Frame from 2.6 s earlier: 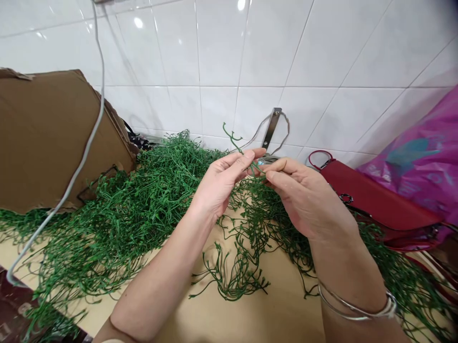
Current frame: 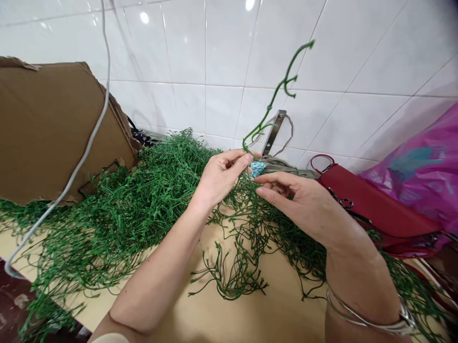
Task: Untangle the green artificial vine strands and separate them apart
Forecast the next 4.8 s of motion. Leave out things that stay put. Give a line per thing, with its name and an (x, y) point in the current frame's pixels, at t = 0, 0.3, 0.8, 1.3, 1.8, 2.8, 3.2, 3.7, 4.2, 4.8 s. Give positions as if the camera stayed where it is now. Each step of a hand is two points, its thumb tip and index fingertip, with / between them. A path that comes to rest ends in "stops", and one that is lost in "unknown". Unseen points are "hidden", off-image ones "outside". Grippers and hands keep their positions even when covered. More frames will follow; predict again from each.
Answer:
green artificial vine sprig: (268, 110) (295, 127) (267, 166) (293, 166) (309, 165) (271, 173) (270, 167) (276, 161) (278, 171) (280, 158)
left hand: (256, 154)/(265, 164) (254, 155)/(267, 157) (264, 159)/(271, 156) (260, 174)/(260, 172) (273, 183)/(274, 169) (260, 168)/(266, 178) (272, 175)/(269, 179) (273, 176)/(268, 181) (280, 170)/(267, 181) (272, 177)/(269, 178)
right hand: (257, 188)/(253, 184) (256, 183)/(257, 190) (248, 178)/(251, 176) (269, 168)/(278, 175) (278, 163)/(282, 170) (282, 169)/(278, 169) (340, 174)/(331, 176) (280, 173)/(277, 176) unknown

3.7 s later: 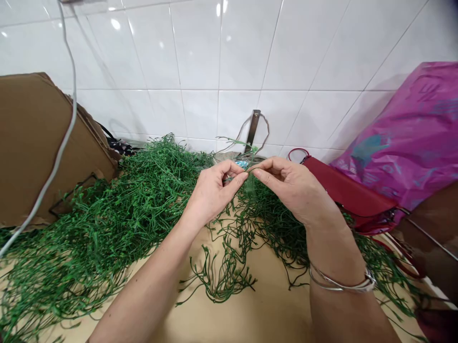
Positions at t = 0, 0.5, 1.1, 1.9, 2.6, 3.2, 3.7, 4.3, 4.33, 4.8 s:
green artificial vine sprig: (248, 160) (248, 170) (250, 157) (243, 154) (248, 155) (247, 162) (240, 158) (237, 157) (237, 157) (239, 151)
left hand: (247, 175)/(244, 180) (250, 170)/(240, 181) (245, 176)/(244, 177) (248, 166)/(244, 179) (247, 175)/(245, 177) (253, 177)/(246, 188) (247, 171)/(248, 169) (245, 167)/(240, 171) stops

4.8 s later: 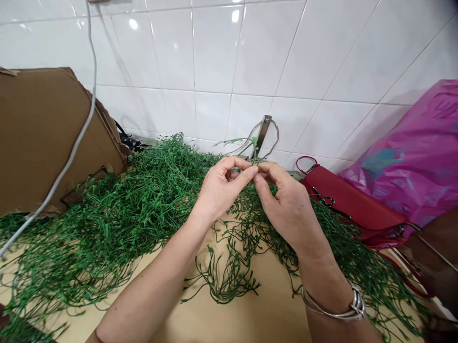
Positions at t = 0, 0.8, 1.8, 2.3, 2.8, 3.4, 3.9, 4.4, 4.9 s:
green artificial vine sprig: (254, 154) (259, 164) (254, 165) (252, 161) (246, 164) (241, 173) (223, 170) (230, 199) (235, 233)
left hand: (259, 170)/(254, 174) (265, 166)/(263, 173) (264, 159)/(258, 170) (263, 167)/(259, 174) (256, 160)/(249, 165) (247, 168)/(240, 164) (222, 148)/(220, 152) (229, 180)/(231, 177) (238, 228)/(237, 219)
right hand: (256, 175)/(250, 173) (292, 168)/(286, 168) (310, 162)/(307, 164) (258, 179)/(253, 179) (255, 183)/(248, 185) (250, 189)/(250, 206) (279, 169)/(262, 176) (286, 202)/(285, 194) (238, 239)/(241, 231)

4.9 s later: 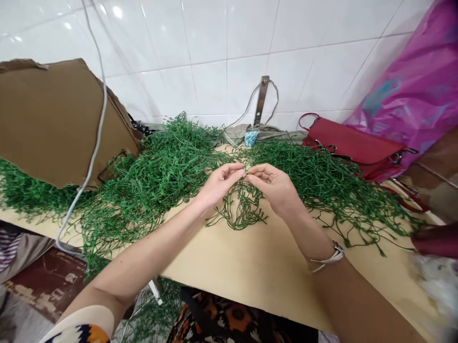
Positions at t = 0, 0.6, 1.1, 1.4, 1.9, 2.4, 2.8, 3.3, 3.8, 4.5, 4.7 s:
green artificial vine sprig: (244, 174) (241, 184) (235, 184) (232, 182) (227, 179) (229, 176) (232, 179) (227, 180) (230, 181) (237, 188) (236, 190)
small bunch of green vine strands: (239, 212) (239, 212) (239, 212) (239, 212) (233, 217) (244, 219) (247, 214) (248, 199) (257, 212) stops
left hand: (245, 168)/(244, 165) (242, 187)/(238, 177) (237, 182)/(234, 177) (232, 177)/(231, 169) (227, 171)/(228, 163) (227, 172)/(230, 162) (233, 179)/(233, 174) (231, 179)/(228, 177) (236, 178)/(230, 178) (237, 187)/(232, 184) (240, 189)/(234, 187)
right hand: (246, 176)/(249, 173) (240, 186)/(241, 185) (270, 175)/(269, 174) (305, 145)/(302, 138) (228, 222)/(222, 214) (248, 226)/(234, 216) (232, 306)/(214, 286) (251, 239)/(233, 222) (278, 245)/(274, 223) (237, 186)/(238, 179) (240, 188)/(240, 188)

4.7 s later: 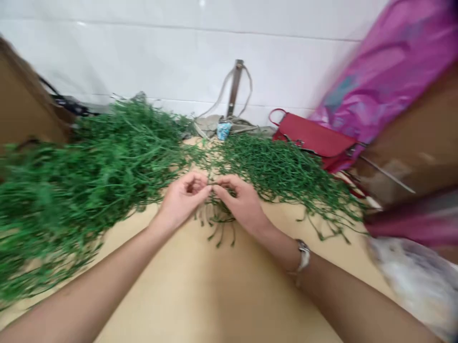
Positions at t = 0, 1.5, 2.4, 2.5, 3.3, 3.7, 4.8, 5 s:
green artificial vine sprig: (210, 191) (203, 180) (207, 184) (207, 182) (204, 180) (207, 182) (202, 188) (201, 189)
left hand: (215, 190)/(207, 188) (209, 178)/(203, 183) (212, 181)/(206, 181) (209, 180)/(205, 179) (208, 179)/(201, 180) (212, 182)/(204, 181) (212, 178)/(207, 187) (212, 179)/(203, 189)

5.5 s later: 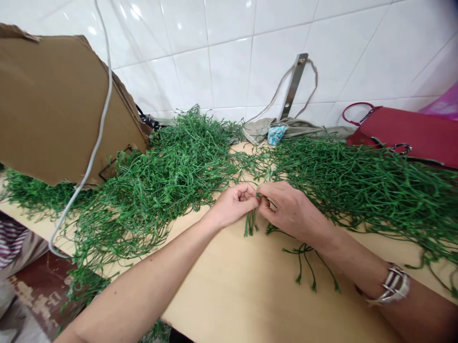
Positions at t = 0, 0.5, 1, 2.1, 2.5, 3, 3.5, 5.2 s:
green artificial vine sprig: (253, 206) (260, 196) (251, 194) (257, 197) (261, 192) (256, 200) (258, 199) (278, 200)
left hand: (266, 202)/(254, 202) (272, 194)/(258, 197) (259, 181)/(258, 190) (265, 192)/(256, 188) (266, 193)/(258, 189) (267, 185)/(242, 206) (265, 182)/(258, 199) (282, 191)/(272, 200)
right hand: (266, 199)/(266, 209) (267, 189)/(265, 191) (310, 159)/(310, 143) (258, 191)/(261, 189) (272, 194)/(270, 206) (258, 197)/(275, 217) (263, 198)/(278, 213) (257, 206)/(261, 210)

